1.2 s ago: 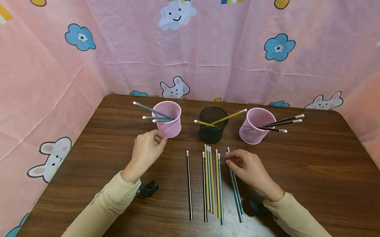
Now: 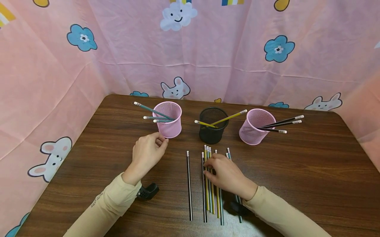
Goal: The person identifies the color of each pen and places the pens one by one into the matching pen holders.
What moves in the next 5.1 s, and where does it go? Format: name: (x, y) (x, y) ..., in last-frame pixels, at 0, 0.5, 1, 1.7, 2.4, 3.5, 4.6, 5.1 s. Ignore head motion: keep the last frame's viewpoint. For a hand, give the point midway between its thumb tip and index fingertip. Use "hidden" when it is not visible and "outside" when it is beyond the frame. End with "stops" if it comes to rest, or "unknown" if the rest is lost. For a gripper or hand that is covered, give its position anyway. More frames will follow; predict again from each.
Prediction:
black striped pencil: (204, 188) (203, 187) (204, 186) (208, 174) (218, 164) (259, 137) (288, 129) (274, 124)
right hand: (199, 170) (197, 172) (198, 170) (204, 161) (217, 156) (255, 137) (283, 127) (269, 124)

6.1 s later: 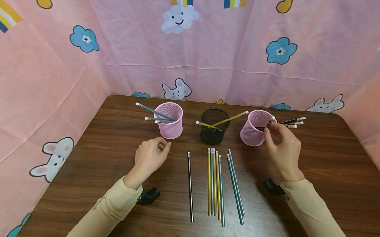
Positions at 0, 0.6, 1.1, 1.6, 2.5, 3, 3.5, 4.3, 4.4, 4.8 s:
black striped pencil: (267, 126) (263, 126) (254, 122) stops
teal striped pencil: (212, 182) (212, 182) (212, 182) (212, 182) (212, 182) (212, 182) (212, 181) (208, 178) (207, 178) (208, 173)
left hand: (163, 146) (167, 147) (176, 148) (187, 151) (204, 162) (205, 166) (204, 166) (202, 163) (201, 162) (202, 159)
right hand: (262, 127) (261, 129) (260, 132) (259, 136) (257, 142) (257, 143) stops

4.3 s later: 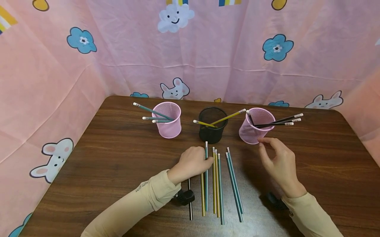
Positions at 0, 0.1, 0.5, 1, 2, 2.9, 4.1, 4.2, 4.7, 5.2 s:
teal striped pencil: (207, 176) (206, 176) (206, 171) (204, 161) (180, 132) (164, 119) (168, 120) stops
left hand: (200, 162) (199, 161) (200, 158) (198, 151) (172, 127) (156, 117) (162, 120) stops
right hand: (254, 143) (254, 143) (254, 143) (254, 143) (254, 144) (254, 144) (252, 145) (251, 145) (248, 146) (242, 150)

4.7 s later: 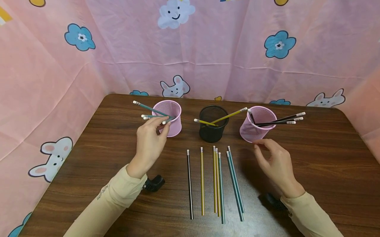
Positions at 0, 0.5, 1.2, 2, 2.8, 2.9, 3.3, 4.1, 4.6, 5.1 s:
black striped pencil: (189, 184) (189, 184) (189, 184) (189, 184) (189, 184) (189, 184) (189, 184) (190, 183) (193, 185) (207, 182)
left hand: (163, 120) (161, 121) (163, 133) (167, 141) (168, 142) (168, 143) (169, 143) stops
right hand: (249, 145) (243, 149) (232, 156) (214, 166) (192, 172) (190, 173) (183, 175) (180, 173) (181, 172) (196, 171)

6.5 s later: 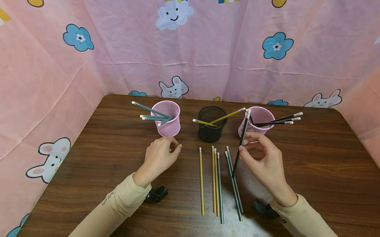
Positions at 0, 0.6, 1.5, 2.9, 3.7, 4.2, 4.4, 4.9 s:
black striped pencil: (240, 144) (266, 126) (293, 117) (271, 124) stops
left hand: (174, 147) (174, 148) (174, 147) (178, 148) (184, 152) (186, 153) stops
right hand: (236, 143) (259, 127) (283, 116) (260, 128) (263, 131) (259, 134) (257, 136) (249, 141)

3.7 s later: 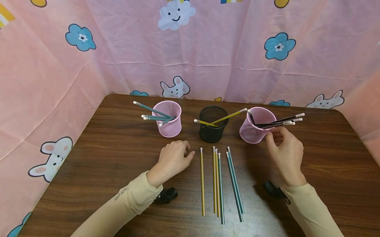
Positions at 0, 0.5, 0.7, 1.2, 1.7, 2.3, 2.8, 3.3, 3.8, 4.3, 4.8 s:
yellow striped pencil: (202, 182) (202, 182) (202, 182) (202, 182) (202, 182) (203, 182) (195, 179) (196, 168) (203, 148) (203, 132) (198, 129)
left hand: (185, 152) (187, 153) (189, 154) (190, 155) (191, 157) (196, 164) (195, 163) (197, 154) (202, 138) (194, 127) (189, 128)
right hand: (264, 132) (261, 135) (258, 137) (250, 142) (240, 146) (240, 147) stops

